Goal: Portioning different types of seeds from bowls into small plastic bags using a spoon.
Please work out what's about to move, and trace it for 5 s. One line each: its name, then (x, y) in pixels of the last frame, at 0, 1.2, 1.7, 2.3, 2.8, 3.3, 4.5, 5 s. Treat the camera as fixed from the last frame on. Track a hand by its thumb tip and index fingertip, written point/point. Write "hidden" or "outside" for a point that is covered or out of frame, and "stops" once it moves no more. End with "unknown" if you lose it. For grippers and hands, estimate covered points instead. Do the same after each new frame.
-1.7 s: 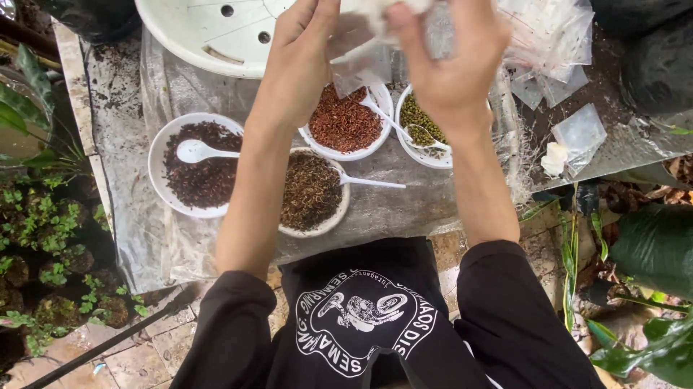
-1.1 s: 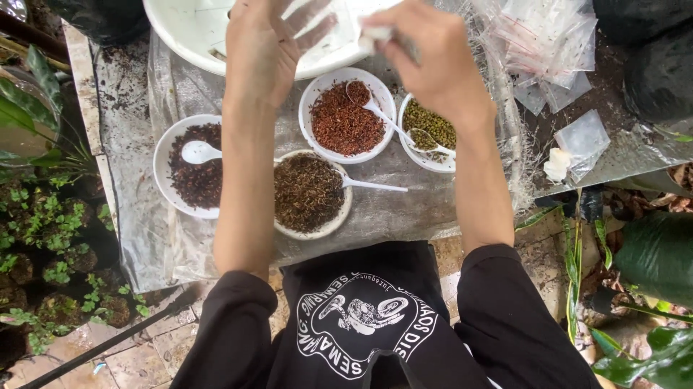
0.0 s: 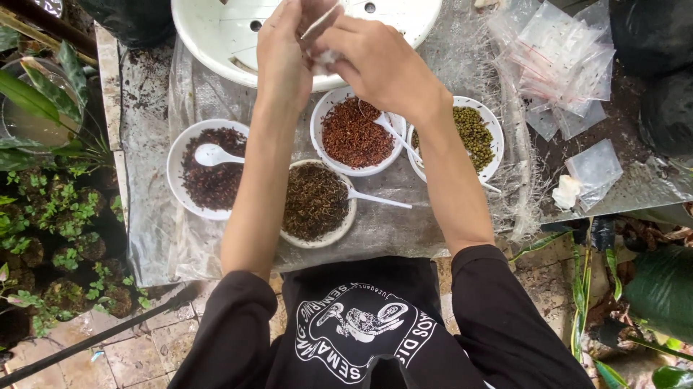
small clear zip bag: (318, 27) (327, 38) (321, 11) (322, 17) (317, 18) (345, 29) (315, 37) (320, 49)
crumpled white tissue: (325, 61) (335, 11) (329, 21) outside (348, 61) outside (379, 62) (453, 71)
left hand: outside/(323, 4) (320, 2)/(329, 3) outside outside outside outside/(346, 1) outside unknown
right hand: (326, 57)/(319, 55) (331, 16)/outside (335, 36)/(317, 24) (352, 13)/outside (337, 67)/(329, 58) (360, 2)/outside (376, 77)/(365, 64) (452, 54)/(491, 66)

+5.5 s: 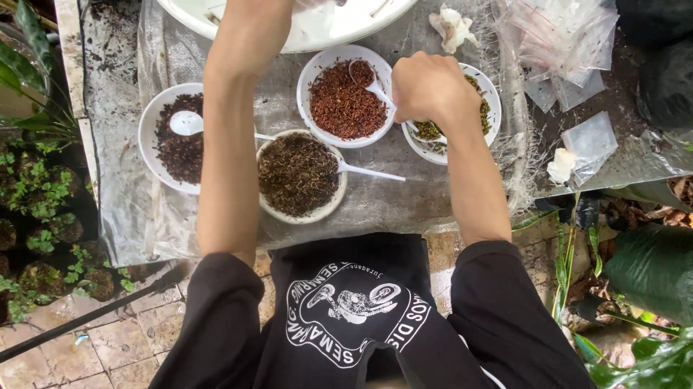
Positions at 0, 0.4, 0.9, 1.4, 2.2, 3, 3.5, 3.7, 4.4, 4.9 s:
small clear zip bag: (309, 12) (315, 24) (305, 61) (302, 62) (326, 54) (315, 51) (310, 54) (315, 51) (311, 55) (318, 61)
white plastic spoon: (382, 95) (385, 77) (387, 77) (387, 77) hidden (387, 76) (385, 72) (382, 63) (375, 40) (386, 19)
large white basin with holes: (298, 9) (298, 9) (298, 9) outside stops
left hand: outside/(333, 8) outside (279, 31)/(331, 12) (283, 38)/(325, 14) (323, 57)/(346, 42) (309, 46)/(330, 34) (305, 45)/(328, 35) (314, 49)/(329, 38) (313, 46)/(321, 43) (323, 51)/(326, 55)
right hand: (408, 115)/(417, 110) (414, 92)/(406, 85) (375, 41)/outside (365, 25)/(385, 3) (327, 65)/(329, 61) (397, 96)/(414, 84) (421, 81)/(419, 81) (417, 61)/(415, 56) (392, 29)/(391, 20) outside

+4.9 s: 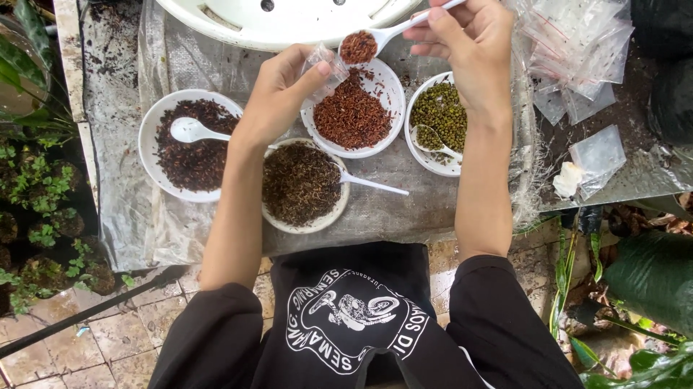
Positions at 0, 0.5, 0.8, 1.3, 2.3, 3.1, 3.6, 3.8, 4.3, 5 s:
small clear zip bag: (324, 73) (327, 84) (327, 83) (329, 78) (288, 61) (299, 61) (307, 61) (315, 62) (321, 68) (321, 67)
white plastic spoon: (394, 29) (362, 52) (370, 47) (375, 48) (401, 37) (387, 52) (379, 58) (387, 50) (397, 21) (401, 16)
left hand: (328, 65)/(332, 67) (338, 74)/(338, 74) (333, 71)/(335, 74) (339, 75)/(346, 60) (271, 41)/(305, 30) (285, 41)/(321, 32) (295, 43)/(329, 35) (307, 48)/(330, 45) (319, 54)/(335, 56) (319, 54)/(337, 53)
right hand: (428, 10)/(425, 1) (370, 43)/(370, 37) (387, 38)/(383, 30) (394, 38)/(390, 34) (424, 19)/(428, 4) (396, 39)/(399, 25) (385, 45)/(391, 34) (402, 36)/(404, 22) (423, 4)/outside (425, 6)/outside

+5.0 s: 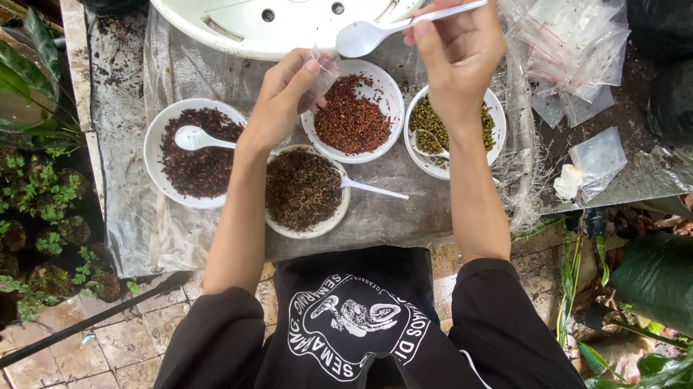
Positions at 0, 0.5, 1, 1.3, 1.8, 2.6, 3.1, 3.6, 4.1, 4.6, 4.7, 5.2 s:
white plastic spoon: (396, 26) (392, 45) (387, 54) (376, 65) (393, 42) (378, 35) (399, 46) (373, 67) (388, 54) (396, 30) (392, 31) (370, 42)
left hand: (317, 63)/(335, 62) (312, 60)/(335, 63) (310, 60)/(334, 62) (309, 58)/(331, 61) (309, 58)/(329, 63) (315, 62)/(328, 71) (310, 60)/(327, 59) (297, 55)/(324, 49) (296, 54)/(321, 51) (311, 61)/(331, 58) (312, 62)/(332, 59) (313, 62)/(329, 70)
right hand: (419, 16)/(427, 7) (402, 40)/(410, 25) (395, 47)/(399, 35) (381, 60)/(385, 47) (412, 31)/(419, 17) (398, 33)/(407, 25) (408, 40)/(404, 32) (381, 59)/(378, 54) (406, 40)/(406, 30) (418, 16)/(425, 12) (413, 18)/(419, 14) (390, 41)/(394, 34)

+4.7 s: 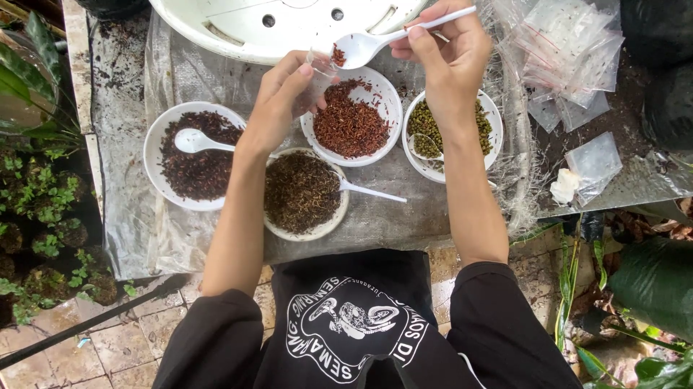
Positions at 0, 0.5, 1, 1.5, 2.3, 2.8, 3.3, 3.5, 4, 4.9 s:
white plastic spoon: (390, 38) (368, 48) (402, 34) (391, 56) (377, 72) (402, 41) (369, 47) (367, 49) (403, 31) (379, 73)
right hand: (410, 24)/(417, 21) (388, 48)/(392, 40) (415, 28)/(431, 19) (402, 50)/(402, 39) (384, 61)/(388, 54) (426, 26)/(431, 18) (389, 42)/(393, 35) (387, 47)/(391, 41) (425, 20)/(431, 17) (386, 64)/(388, 59)

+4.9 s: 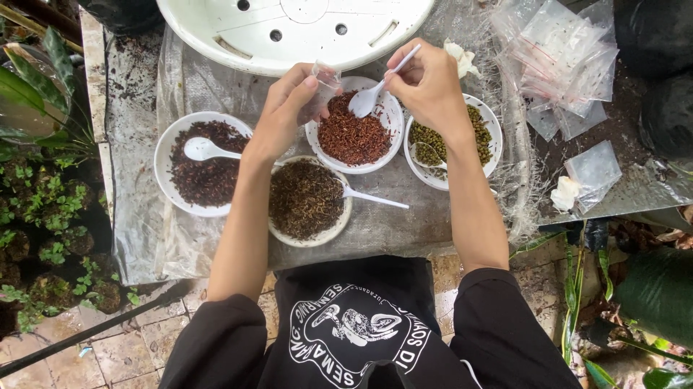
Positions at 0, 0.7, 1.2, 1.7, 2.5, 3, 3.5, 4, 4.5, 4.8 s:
white plastic spoon: (381, 84) (402, 64) (399, 49) (370, 61) (403, 58) (395, 69) (374, 86) (387, 75) (409, 45) (385, 53)
right hand: (388, 76)/(390, 71) (422, 51)/(425, 42) (421, 38)/(432, 34) (388, 58)/(396, 52) (417, 45)/(425, 41) (403, 61)/(406, 55) (380, 78)/(381, 71) (402, 64)/(406, 54) (431, 31)/(441, 30) (403, 46)/(414, 39)

